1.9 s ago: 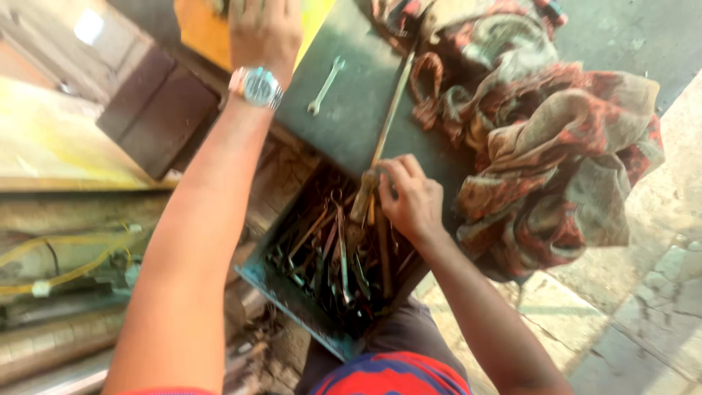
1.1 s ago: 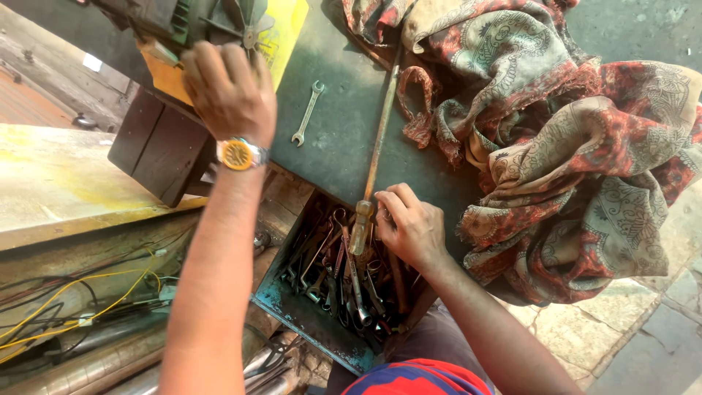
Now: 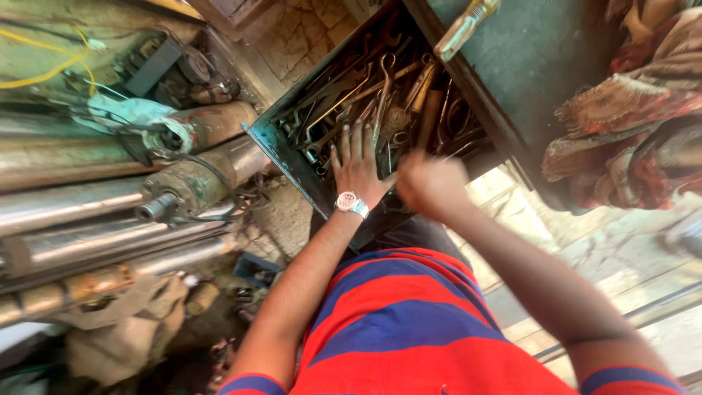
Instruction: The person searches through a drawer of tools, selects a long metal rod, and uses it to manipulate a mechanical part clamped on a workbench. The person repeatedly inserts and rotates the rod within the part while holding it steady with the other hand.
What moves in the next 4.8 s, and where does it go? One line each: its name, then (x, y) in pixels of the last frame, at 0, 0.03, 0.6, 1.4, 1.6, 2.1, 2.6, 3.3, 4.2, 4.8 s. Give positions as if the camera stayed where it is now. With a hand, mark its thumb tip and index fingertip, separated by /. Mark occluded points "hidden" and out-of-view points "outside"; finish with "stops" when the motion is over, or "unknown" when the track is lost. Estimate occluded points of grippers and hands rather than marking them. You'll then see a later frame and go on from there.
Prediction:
blue metal tool drawer: (373, 121) (373, 121) (373, 121) (373, 121) (373, 121) (373, 121) (373, 121) (373, 121) (386, 122) (405, 93)
thin green-handled tool: hidden hidden hidden hidden (358, 184) (358, 184) (358, 184) (358, 184) (370, 174) (437, 147)
left hand: (396, 176)/(364, 125) (395, 176)/(364, 124) (381, 172)/(368, 152) (366, 207)/(365, 199) (367, 210)/(366, 197) (384, 204)/(376, 198) (307, 209)/(312, 217) (306, 156)/(294, 145) (320, 132)/(317, 123) (360, 82)/(377, 99)
right hand: (404, 176)/(413, 177) (400, 190)/(410, 189) (425, 204)/(433, 195) (345, 159)/(347, 155) (340, 140)/(339, 138) (245, 296)/(226, 273) (358, 184)/(361, 171) (389, 200)/(366, 178) (399, 201)/(390, 169) (440, 193)/(431, 190)

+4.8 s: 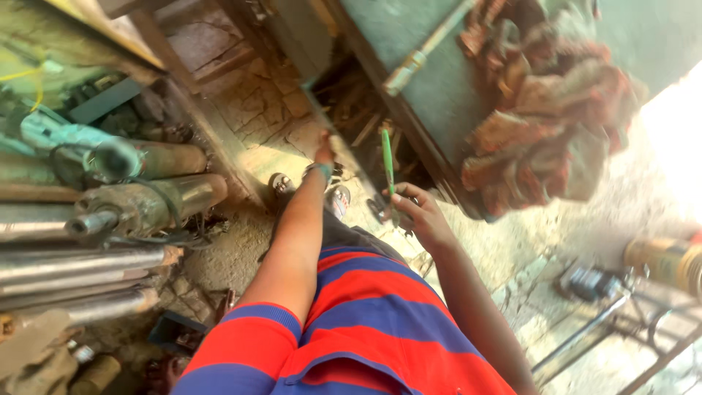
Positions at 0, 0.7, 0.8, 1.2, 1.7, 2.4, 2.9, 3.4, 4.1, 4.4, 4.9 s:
long rod-like screwdriver: (437, 36) (437, 36) (437, 36) (437, 36) (437, 36) (437, 36) (464, 49) (361, 76) outside outside outside
blue metal tool drawer: (356, 132) (380, 127) stops
thin green-handled tool: (387, 160) (204, 275) (199, 288) (178, 335) hidden hidden (227, 285) stops
left hand: (317, 126)/(330, 142) (194, 298)/(193, 300) (180, 346)/(174, 356) (189, 345)/(183, 335) (224, 167)/(207, 178) outside outside outside outside outside outside
right hand: (392, 198)/(384, 197) (220, 263)/(229, 252) (222, 246)/(235, 237) (301, 178)/(293, 164) (298, 122)/(298, 120) (458, 19)/outside (460, 19)/(487, 18) (330, 15)/(363, 24) outside outside outside

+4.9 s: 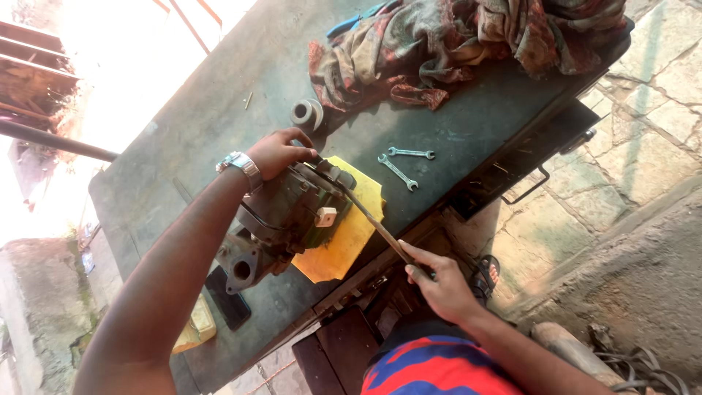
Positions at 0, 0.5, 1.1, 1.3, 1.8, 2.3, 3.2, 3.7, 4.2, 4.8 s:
long rod-like screwdriver: (386, 235) (391, 215) (384, 230) (390, 223) (395, 236) (395, 239) (381, 249) (398, 227) (439, 222) (405, 225)
grey electric pump motor: (285, 214) (286, 207) (287, 210) (286, 208) (287, 206) (288, 208) (284, 203) (290, 209) (300, 208) (299, 200)
left hand: (313, 154)/(310, 148) (308, 149)/(308, 146) (311, 148)/(312, 145) (312, 149)/(314, 143) (312, 144)/(303, 128) (327, 160)/(304, 149) (326, 163)/(303, 148) (322, 201)/(301, 141) (334, 165)/(295, 137) (336, 147)/(310, 140)
right hand: (412, 266)/(405, 234) (414, 251)/(402, 222) (401, 260)/(397, 231) (415, 258)/(407, 230) (406, 269)/(395, 234) (404, 265)/(393, 235) (389, 269)/(385, 238) (411, 276)/(402, 243) (441, 247)/(431, 214) (424, 235)/(405, 206)

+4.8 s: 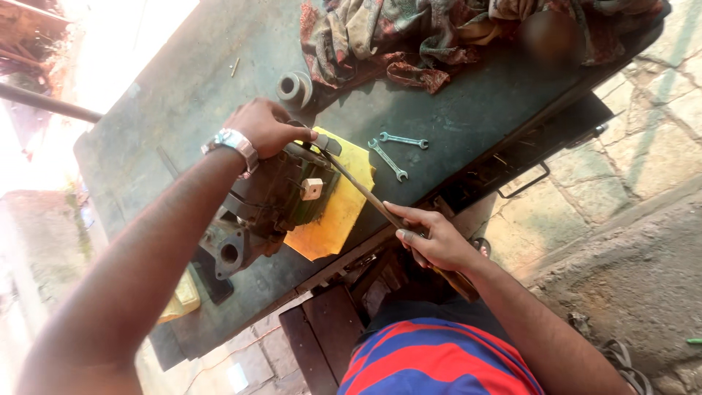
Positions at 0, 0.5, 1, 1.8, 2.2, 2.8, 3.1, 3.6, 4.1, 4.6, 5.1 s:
long rod-like screwdriver: (391, 216) (384, 210) (384, 212) (380, 208) (387, 214) (382, 209) (372, 202) (385, 213) (382, 214) (380, 217) (384, 209)
right hand: (403, 236)/(387, 204) (399, 232)/(384, 200) (396, 236)/(385, 204) (395, 230)/(384, 199) (397, 234)/(386, 204) (395, 229)/(383, 199) (386, 226)/(376, 195) (391, 231)/(379, 199) (389, 233)/(377, 200) (388, 236)/(379, 202) (391, 226)/(379, 196)

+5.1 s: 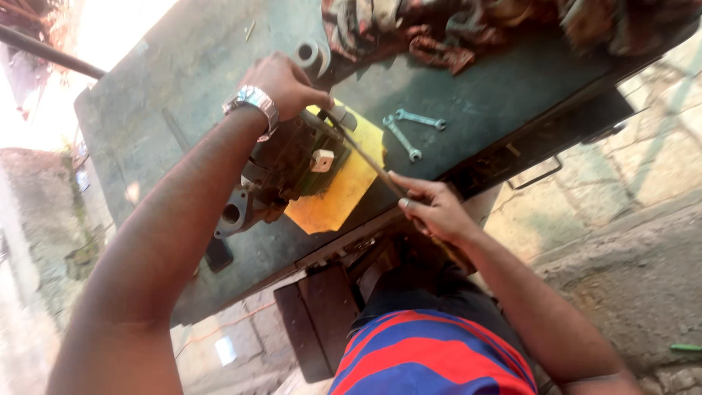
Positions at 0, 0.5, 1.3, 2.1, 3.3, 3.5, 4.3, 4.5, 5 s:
long rod-like screwdriver: (395, 188) (391, 185) (392, 187) (402, 195) (396, 201) (400, 205) (460, 172) (448, 161) (405, 148)
grey electric pump motor: (285, 162) (286, 159) (282, 157) (285, 159) (285, 155) (285, 157) (285, 157) (288, 158) (297, 130)
right hand: (401, 204)/(391, 174) (397, 203)/(389, 171) (396, 207)/(387, 173) (407, 216)/(395, 181) (407, 230)/(401, 195) (412, 234)/(405, 198) (451, 212)/(454, 172) (441, 167)/(439, 137) (435, 146)/(422, 129)

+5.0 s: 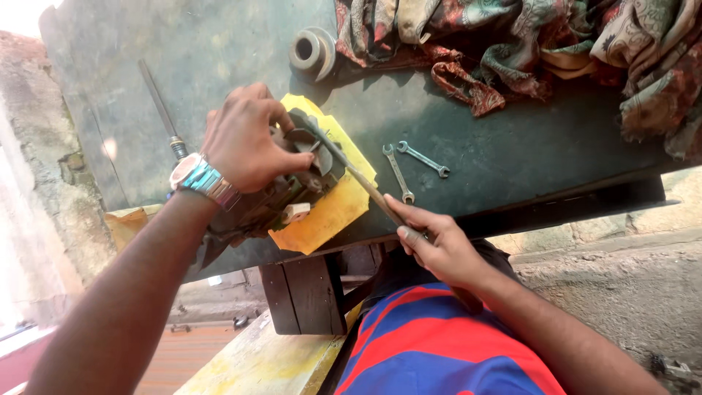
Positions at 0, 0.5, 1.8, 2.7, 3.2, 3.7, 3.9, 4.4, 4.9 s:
long rod-like screwdriver: (389, 211) (471, 134) (433, 199) (425, 212) (382, 204) (388, 219) (421, 177) (408, 277) (391, 263)
grey electric pump motor: (269, 187) (267, 188) (260, 198) (255, 199) (259, 197) (259, 201) (257, 197) (259, 197) (265, 196)
left hand: (308, 161)/(286, 140) (310, 160)/(286, 139) (306, 158)/(281, 107) (305, 158)/(280, 131) (309, 163)/(278, 139) (309, 162)/(279, 136) (305, 157)/(280, 133) (307, 154)/(287, 128) (308, 153)/(291, 124)
right hand: (422, 215)/(412, 195) (443, 193)/(437, 203) (412, 222)/(410, 177) (394, 214)/(389, 169) (395, 218)/(385, 175) (408, 219)/(405, 174) (405, 226)/(396, 181) (416, 308)/(412, 261) (395, 289)/(387, 244)

